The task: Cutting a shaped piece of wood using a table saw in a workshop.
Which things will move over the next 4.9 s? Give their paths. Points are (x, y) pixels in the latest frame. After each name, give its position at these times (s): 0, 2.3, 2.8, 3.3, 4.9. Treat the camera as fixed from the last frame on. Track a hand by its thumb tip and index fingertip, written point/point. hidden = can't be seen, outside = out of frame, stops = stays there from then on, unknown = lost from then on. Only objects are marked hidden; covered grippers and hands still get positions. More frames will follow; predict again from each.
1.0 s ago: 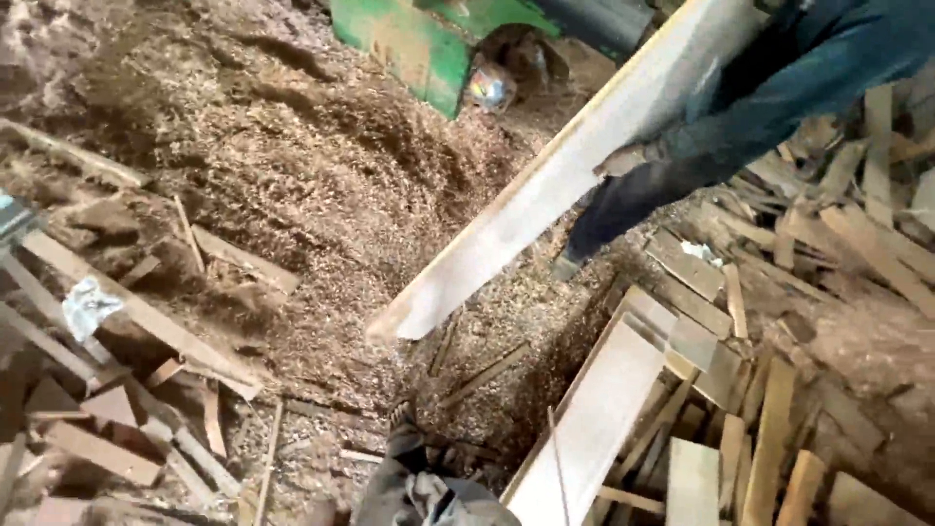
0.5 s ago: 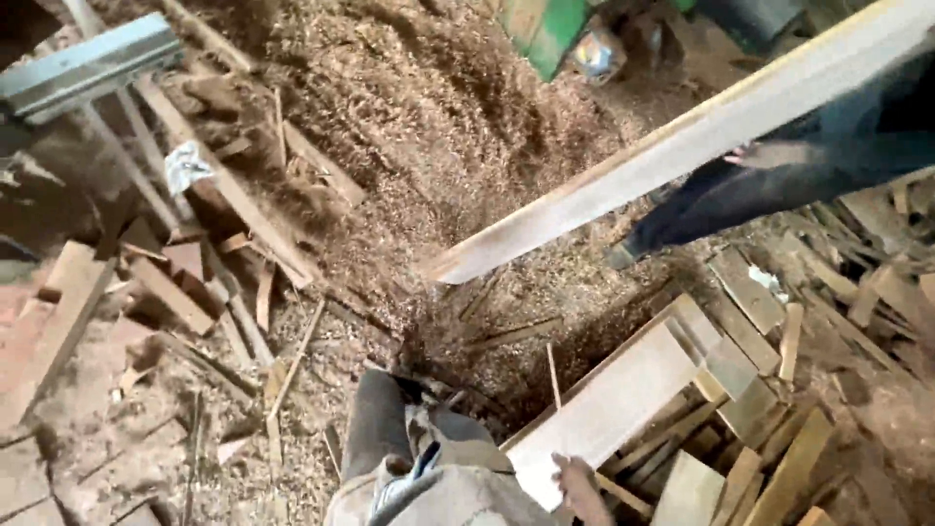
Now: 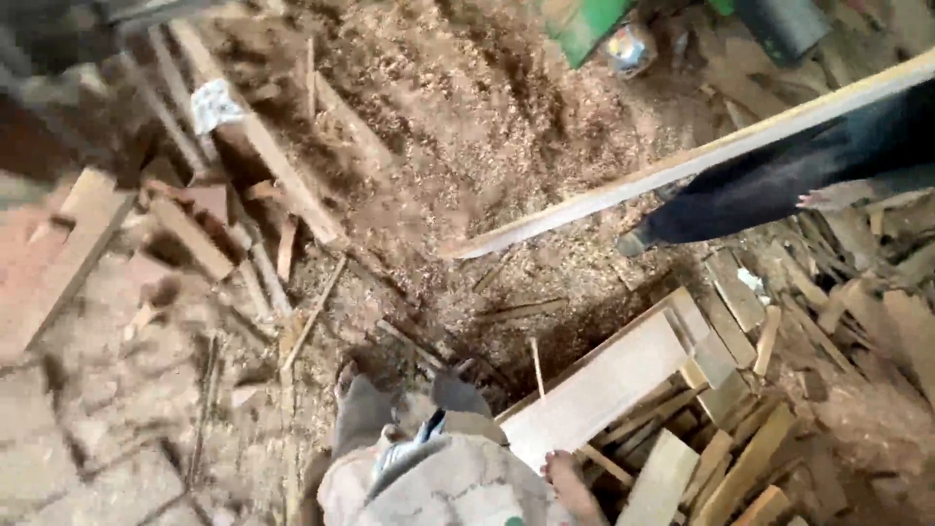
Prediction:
thin wooden stick: (541, 389) (490, 346) (384, 361) (251, 380) hidden
right hand: (549, 459)/(541, 463) (501, 390)/(497, 397) unknown

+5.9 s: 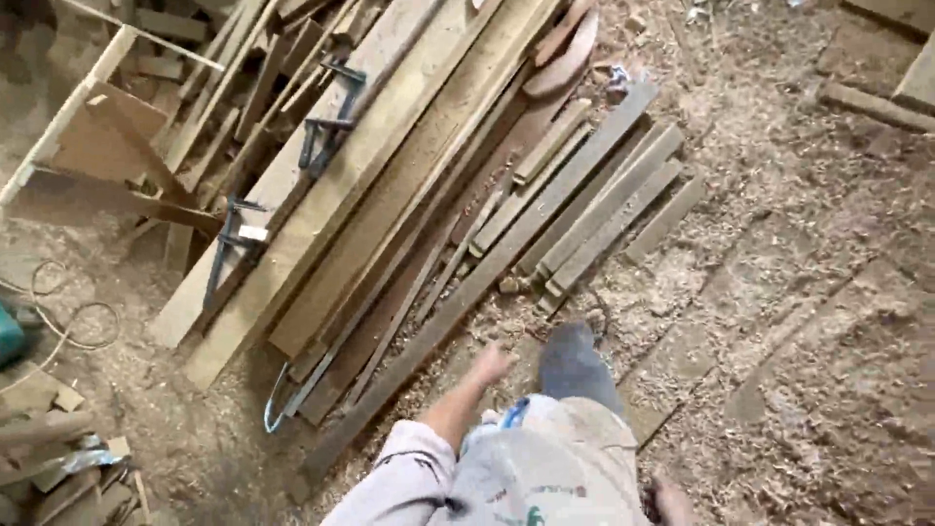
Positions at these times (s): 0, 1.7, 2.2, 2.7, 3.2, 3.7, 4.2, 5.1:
right hand: (656, 470)/(647, 484) outside outside outside outside outside outside outside

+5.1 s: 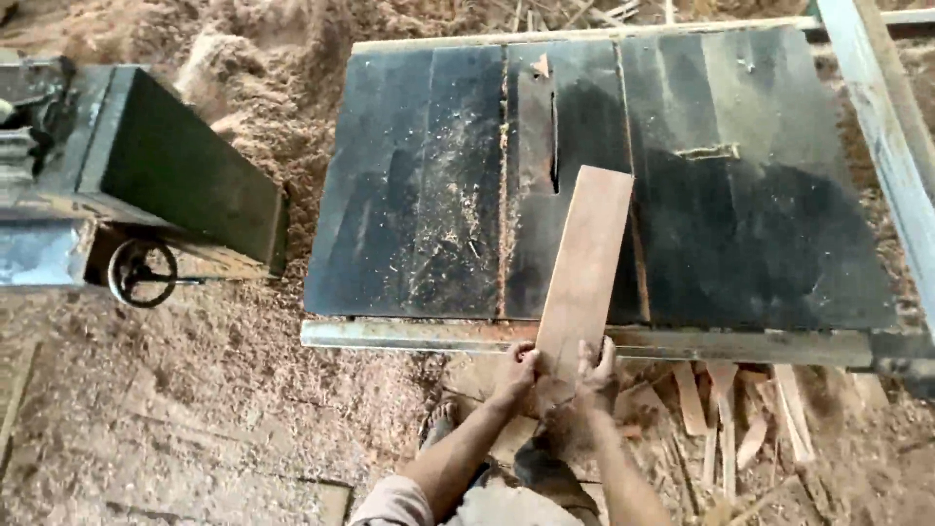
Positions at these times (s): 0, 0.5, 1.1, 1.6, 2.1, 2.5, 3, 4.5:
short reddish wooden board: (584, 275) (596, 253) (585, 231) (582, 230) (581, 233) (582, 235) (578, 235) (576, 217)
left hand: (537, 350)/(536, 343) (601, 364)/(555, 313) (609, 340)/(562, 291) (607, 336)/(561, 288) (611, 346)/(560, 293) (607, 350)/(557, 298) (601, 353)/(552, 300) (596, 333)/(550, 281)
right hand: (585, 343)/(603, 336) (597, 295)/(617, 284) (592, 276)/(611, 264) (591, 273)/(609, 262) (591, 272)/(609, 262) (589, 274)/(610, 262) (584, 280)/(605, 268) (586, 263)/(605, 253)

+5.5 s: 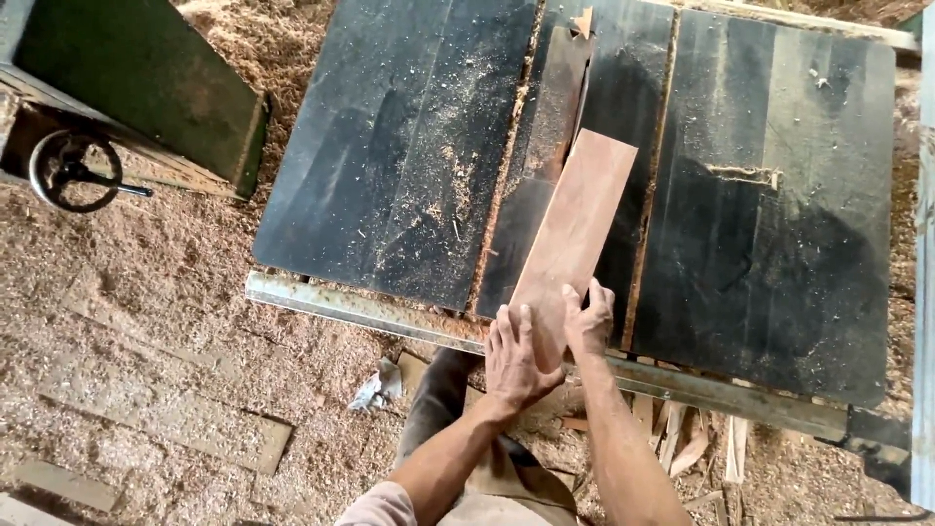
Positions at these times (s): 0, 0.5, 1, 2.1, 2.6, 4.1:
left hand: (564, 374)/(524, 308) (566, 356)/(528, 288) (562, 380)/(523, 312) (567, 360)/(528, 292) (559, 383)/(523, 315) (555, 362)/(522, 294)

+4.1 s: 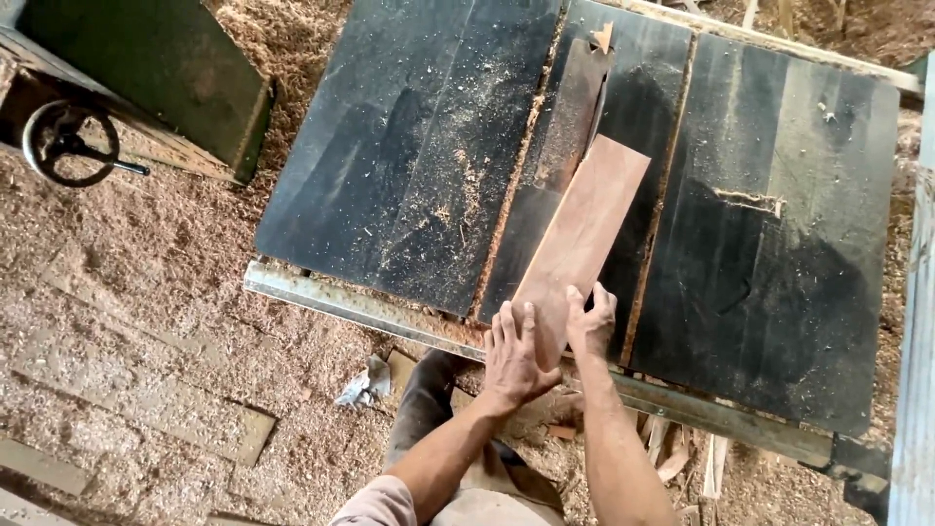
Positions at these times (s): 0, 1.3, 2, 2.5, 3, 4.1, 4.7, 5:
short reddish wooden board: (579, 247) (588, 210) (593, 187) (595, 174) (593, 172) (566, 304) (572, 272) (564, 253)
left hand: (556, 374)/(527, 304) (570, 331)/(539, 263) (576, 307)/(545, 241) (580, 289)/(548, 225) (575, 291)/(545, 226) (468, 306)/(479, 273) (564, 308)/(535, 265) (551, 278)/(532, 239)
right hand: (572, 288)/(595, 282) (581, 250)/(602, 246) (587, 228)/(608, 224) (591, 214)/(611, 211) (589, 215)/(609, 212) (618, 375)/(661, 315) (570, 382)/(627, 334) (550, 363)/(609, 320)

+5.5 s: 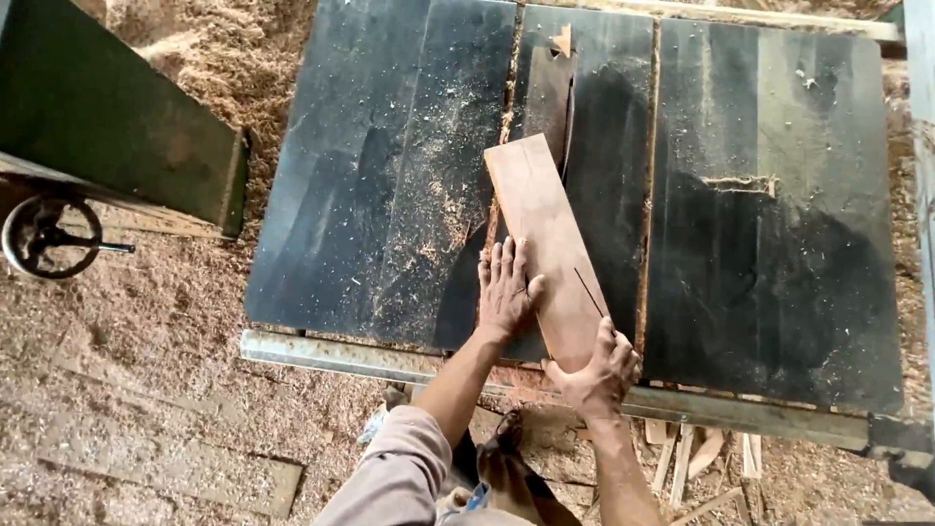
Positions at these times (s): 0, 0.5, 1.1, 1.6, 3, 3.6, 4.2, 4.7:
short reddish wooden board: (555, 251) (554, 240) (553, 225) (550, 231) (549, 207) (543, 234) (542, 228) (542, 222)
left hand: (544, 279)/(522, 242) (543, 268)/(524, 230) (542, 251)/(524, 213) (537, 258)/(521, 219) (535, 230)/(522, 193) (532, 258)/(517, 219) (531, 253)/(516, 215) (531, 247)/(517, 209)
right hand: (554, 366)/(608, 318) (549, 357)/(606, 307) (545, 337)/(601, 291) (537, 344)/(597, 301) (534, 317)/(594, 274) (528, 344)/(588, 303) (524, 340)/(585, 299) (525, 333)/(585, 293)

